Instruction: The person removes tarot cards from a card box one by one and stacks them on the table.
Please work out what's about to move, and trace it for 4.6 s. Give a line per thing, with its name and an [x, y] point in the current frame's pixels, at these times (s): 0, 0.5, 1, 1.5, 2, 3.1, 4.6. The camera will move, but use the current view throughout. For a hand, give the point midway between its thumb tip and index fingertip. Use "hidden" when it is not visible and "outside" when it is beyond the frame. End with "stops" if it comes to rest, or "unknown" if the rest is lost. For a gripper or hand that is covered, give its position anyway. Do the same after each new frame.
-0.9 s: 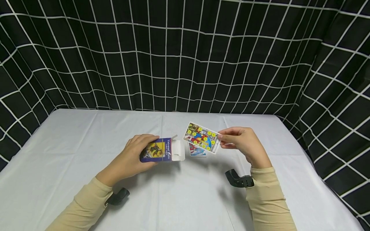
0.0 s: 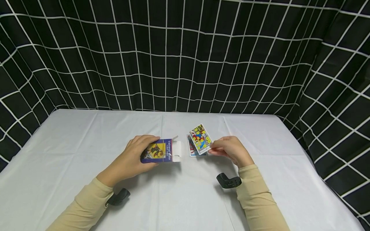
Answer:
colorful tarot card with yellow coins: [201, 139] [198, 141] [197, 141] [197, 143] stops
right hand: [217, 143] [211, 145] [209, 147] [210, 150] stops

